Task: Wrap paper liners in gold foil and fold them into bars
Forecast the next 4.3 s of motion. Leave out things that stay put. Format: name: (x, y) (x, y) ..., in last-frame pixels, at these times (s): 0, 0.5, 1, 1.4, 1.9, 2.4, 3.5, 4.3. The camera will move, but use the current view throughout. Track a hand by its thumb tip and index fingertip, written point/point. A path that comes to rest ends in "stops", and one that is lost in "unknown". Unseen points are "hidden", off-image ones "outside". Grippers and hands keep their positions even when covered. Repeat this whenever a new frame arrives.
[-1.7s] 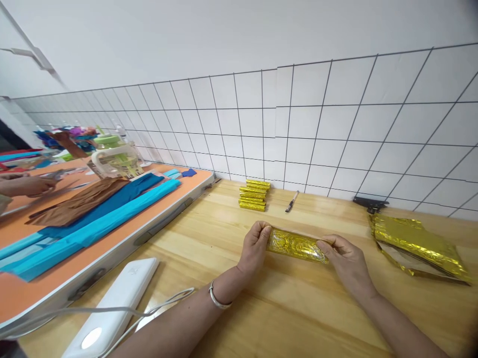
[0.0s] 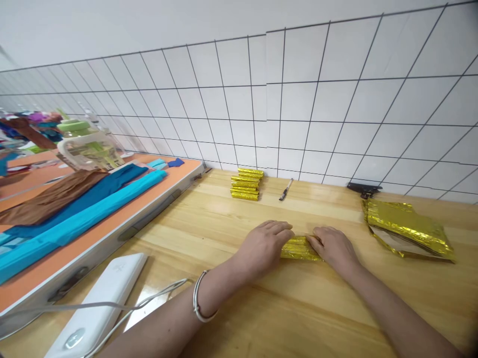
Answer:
gold foil sheet with brown paper backing: (297, 248) (299, 250) (306, 232) (312, 233) (315, 233) (302, 234) (309, 237) hidden
left hand: (287, 246)/(300, 238) (308, 300)/(308, 255) (321, 276)/(316, 240) (310, 265)/(320, 243) (296, 239)/(302, 235) (296, 239)/(300, 224) (311, 247)/(313, 228) (303, 229)/(301, 213)
right hand: (312, 238)/(317, 244) (314, 238)/(321, 244) (329, 228)/(333, 229) (298, 247)/(294, 228) (296, 251)/(298, 227) (297, 251)/(301, 228) (307, 248)/(311, 224) (301, 221)/(305, 210)

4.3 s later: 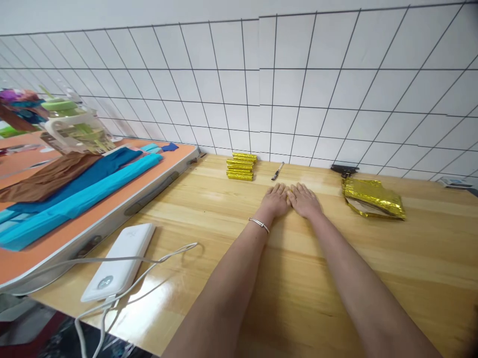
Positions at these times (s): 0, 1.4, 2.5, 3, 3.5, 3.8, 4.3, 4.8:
gold foil sheet with brown paper backing: hidden (292, 193) (292, 195) (294, 197) (288, 206) stops
left hand: (292, 200)/(290, 188) (287, 215)/(291, 201) (277, 210)/(277, 207) (276, 205)/(273, 209) (282, 209)/(285, 206) (278, 210)/(284, 199) (278, 211)/(282, 197) (288, 217)/(291, 198)
right hand: (290, 193)/(293, 185) (291, 218)/(291, 202) (310, 212)/(307, 205) (313, 212)/(315, 215) (297, 213)/(291, 207) (296, 215)/(293, 202) (297, 216)/(296, 200) (288, 220)/(285, 203)

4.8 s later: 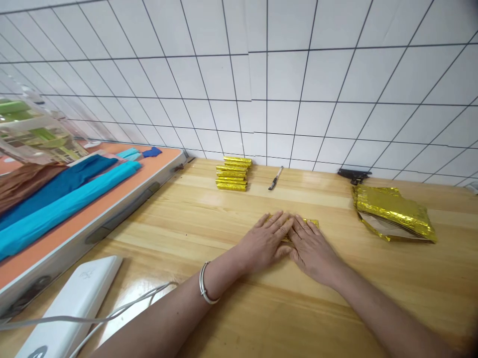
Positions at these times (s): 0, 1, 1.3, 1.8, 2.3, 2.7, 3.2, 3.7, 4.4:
gold foil sheet with brown paper backing: (290, 231) (290, 230) (290, 229) (291, 229) (293, 229) (293, 231) (292, 226) (289, 244) (292, 264)
left hand: (288, 247)/(293, 221) (278, 239)/(283, 218) (279, 240)/(281, 216) (276, 233)/(279, 214) (275, 233)/(275, 211) (274, 230)/(276, 219) (269, 231)/(272, 233) (265, 263)/(268, 264) (264, 258)/(265, 237)
right hand: (289, 248)/(285, 224) (304, 239)/(300, 218) (305, 238)/(303, 217) (308, 234)/(307, 214) (314, 229)/(310, 213) (318, 226)/(313, 225) (325, 242)/(314, 239) (317, 271)/(310, 273) (322, 266)/(319, 265)

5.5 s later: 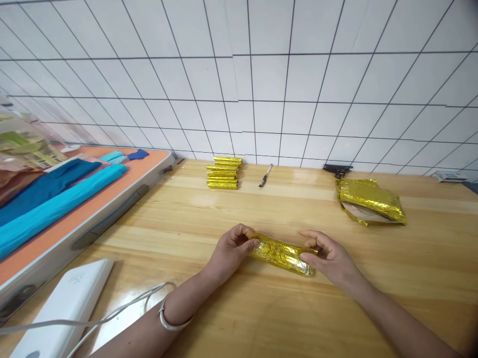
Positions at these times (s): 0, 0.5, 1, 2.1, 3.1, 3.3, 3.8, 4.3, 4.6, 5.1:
gold foil sheet with brown paper backing: (282, 255) (282, 247) (281, 247) (281, 249) (284, 248) (283, 249) (278, 244) (278, 250) (278, 237) (280, 233)
left hand: (259, 241)/(253, 239) (259, 243)/(255, 224) (257, 241)/(255, 240) (252, 237)/(252, 233) (286, 295)/(295, 258) (288, 310)/(295, 262) (278, 281)/(292, 264) (280, 281)/(280, 241) (277, 261)/(279, 230) (270, 278)/(275, 245)
right hand: (304, 253)/(302, 234) (307, 251)/(307, 248) (307, 251)/(307, 246) (306, 251)/(306, 247) (303, 244)/(305, 250) (305, 243)/(306, 245) (283, 280)/(278, 246) (282, 282)/(278, 245) (279, 266)/(278, 234) (281, 277)/(276, 244)

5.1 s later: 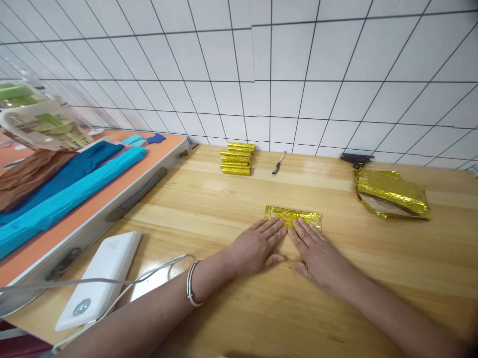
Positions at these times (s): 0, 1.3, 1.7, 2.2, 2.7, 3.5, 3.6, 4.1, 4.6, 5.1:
gold foil sheet with brown paper backing: (293, 220) (292, 221) (292, 220) (291, 220) (292, 221) (292, 222) (293, 222) (294, 223) (296, 236) (298, 233)
left hand: (283, 261)/(288, 231) (269, 251)/(275, 231) (261, 243)/(269, 232) (267, 225)/(260, 226) (266, 226)/(266, 208) (267, 227)/(266, 218) (266, 226)/(264, 223) (262, 226)/(265, 232) (263, 232)/(271, 232) (273, 243)/(273, 245)
right hand: (292, 261)/(289, 230) (317, 259)/(313, 239) (323, 261)/(317, 239) (321, 242)/(318, 240) (315, 234)/(322, 215) (316, 234)/(324, 208) (316, 234)/(326, 206) (320, 236)/(321, 224) (326, 249)/(315, 246) (318, 245)/(316, 250)

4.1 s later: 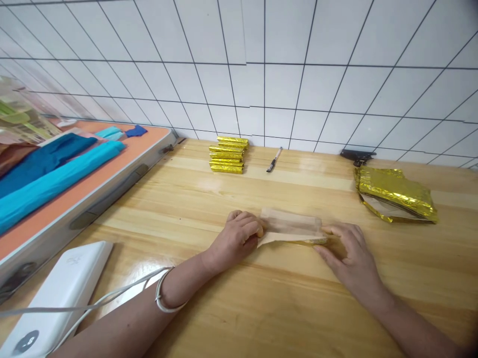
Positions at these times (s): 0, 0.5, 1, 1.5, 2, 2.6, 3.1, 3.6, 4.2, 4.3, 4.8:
gold foil sheet with brown paper backing: (291, 230) (294, 245) (296, 242) (292, 240) (292, 234) (291, 238) stops
left hand: (255, 233)/(259, 239) (256, 241)/(265, 240) (268, 255)/(268, 256) (267, 246)/(263, 248) (269, 248)/(269, 242) (281, 281)/(289, 256) (290, 285)/(293, 255) (290, 289)/(297, 255) (293, 294)/(298, 256) (294, 292)/(299, 257) (318, 301)/(311, 256)
right hand: (322, 245)/(323, 231) (328, 260)/(315, 257) (319, 256)/(316, 261) (311, 242)/(318, 245) (308, 240)/(315, 238) (308, 241)/(319, 245) (320, 242)/(323, 246) (322, 242)/(320, 238) (326, 246)/(316, 240) (326, 246)/(316, 241) (330, 242)/(315, 236)

